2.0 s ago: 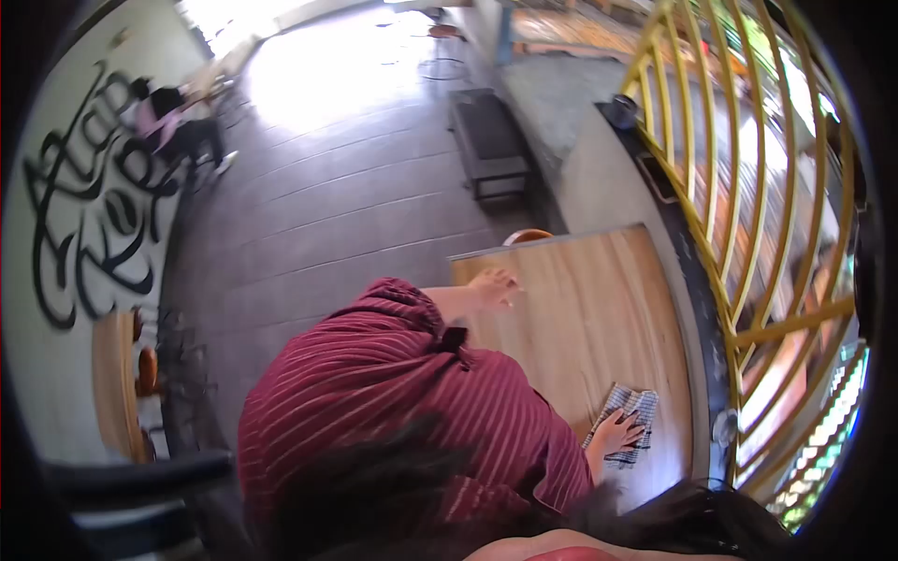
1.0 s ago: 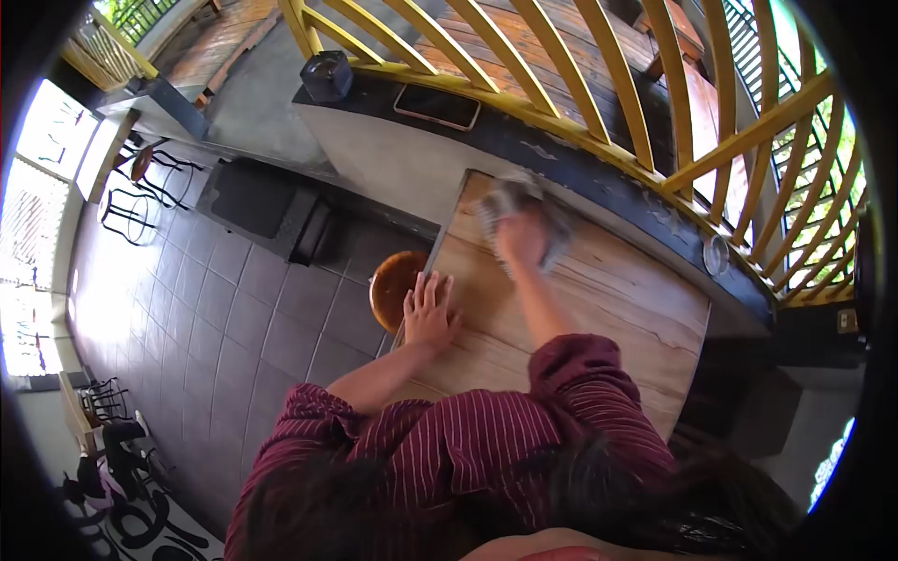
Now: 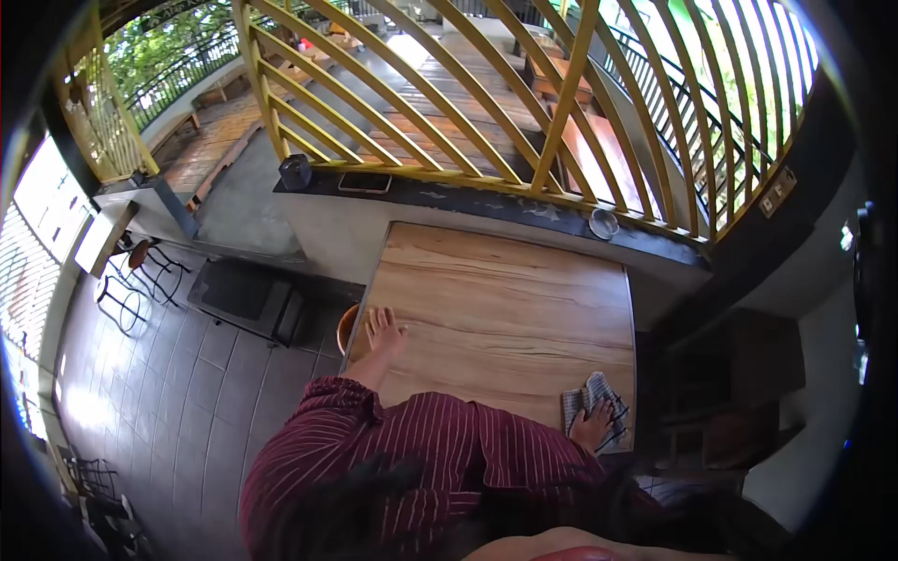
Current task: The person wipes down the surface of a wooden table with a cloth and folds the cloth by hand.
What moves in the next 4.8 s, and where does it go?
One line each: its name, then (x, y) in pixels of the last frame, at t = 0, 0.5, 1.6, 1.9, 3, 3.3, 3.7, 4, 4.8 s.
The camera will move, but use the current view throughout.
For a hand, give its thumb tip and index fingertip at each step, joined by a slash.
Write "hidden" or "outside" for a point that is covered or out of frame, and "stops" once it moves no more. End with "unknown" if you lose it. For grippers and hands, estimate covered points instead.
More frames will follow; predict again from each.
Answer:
grey checkered cloth: (595, 410) (517, 392) (479, 418) (425, 408) (402, 263) (395, 289) (428, 364) (510, 395) (493, 417)
left hand: (404, 328)/(388, 308) (500, 421)/(487, 392) (495, 438)/(480, 413) (447, 421)/(424, 398) (413, 276)/(398, 252) (408, 304)/(395, 278) (448, 382)/(434, 353) (502, 422)/(504, 401) (445, 445)/(429, 428)
right hand: (583, 412)/(604, 399) (517, 392)/(521, 378) (603, 417)/(607, 399) (603, 417)/(606, 398) (522, 397)/(544, 371) (522, 396)/(543, 370) (514, 396)/(528, 365) (518, 421)/(512, 397) (506, 434)/(491, 415)

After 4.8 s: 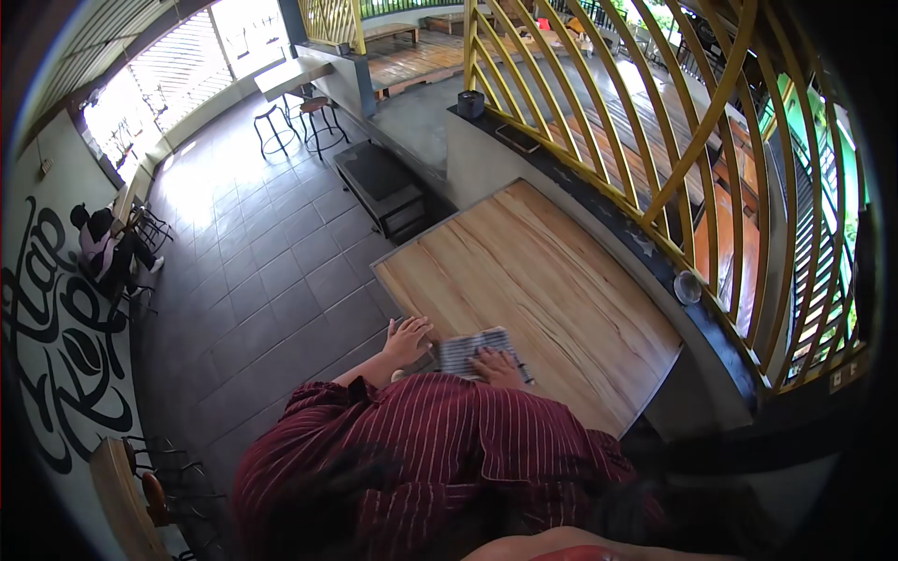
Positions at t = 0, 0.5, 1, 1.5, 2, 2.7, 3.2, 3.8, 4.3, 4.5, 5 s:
grey checkered cloth: (480, 356) (610, 359) (461, 229) (533, 208) (547, 256) (568, 348) (538, 348) (446, 309) (362, 261) (321, 263) (249, 213)
left hand: (429, 347)/(429, 326) (419, 299)/(418, 280) (422, 292)/(426, 264) (427, 278)/(426, 247) (421, 296)/(429, 254) unknown
right hand: (478, 380)/(480, 353) (605, 354)/(625, 349) (447, 235)/(455, 217) (532, 206)/(540, 197) (572, 274)/(584, 258) (559, 351)/(566, 337) (529, 357)/(539, 335) (442, 327)/(438, 305) (360, 254)/(370, 260) (325, 240)/(321, 252) (258, 201)/(256, 213)

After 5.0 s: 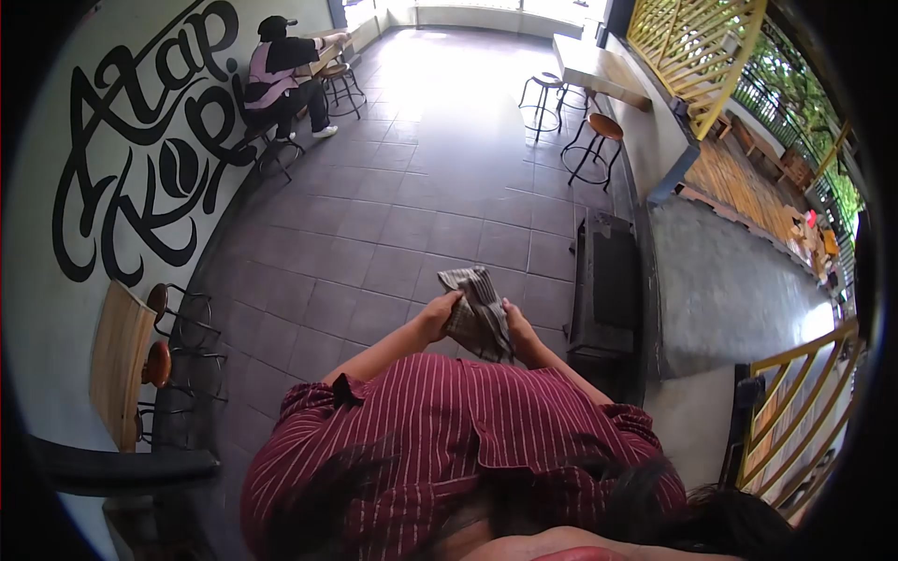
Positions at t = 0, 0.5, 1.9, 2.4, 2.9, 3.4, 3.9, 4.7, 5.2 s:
grey checkered cloth: (476, 311) (425, 198) (430, 107) (354, 117) (320, 111) (342, 74) (346, 75) (422, 42) (474, 36)
left hand: (460, 293)/(476, 301) (398, 192)/(418, 195) (438, 92)/(434, 100) (365, 102)/(361, 110) (331, 95)/(333, 104) (367, 62)/(370, 69) (364, 70)/(373, 79) (412, 59)/(414, 64) (444, 60)/(445, 65)
right hand: (499, 304)/(484, 307) (454, 197)/(447, 195) (428, 118)/(420, 125) (347, 128)/(343, 134) (305, 123)/(307, 128) (328, 77)/(324, 82) (345, 72)/(347, 79) (422, 41)/(422, 43) (476, 35)/(475, 36)

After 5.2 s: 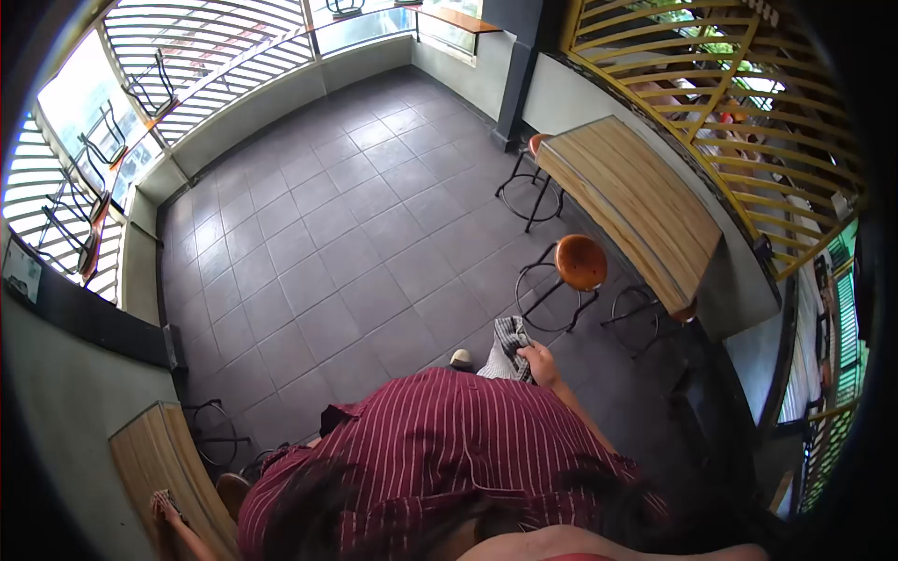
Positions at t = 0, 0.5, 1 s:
grey checkered cloth: (508, 349) (403, 166) (381, 94)
left hand: (404, 375)/(404, 373) (386, 181)/(394, 179) (370, 85)/(375, 87)
right hand: (518, 349)/(509, 346) (417, 147)/(406, 148) (398, 87)/(393, 91)

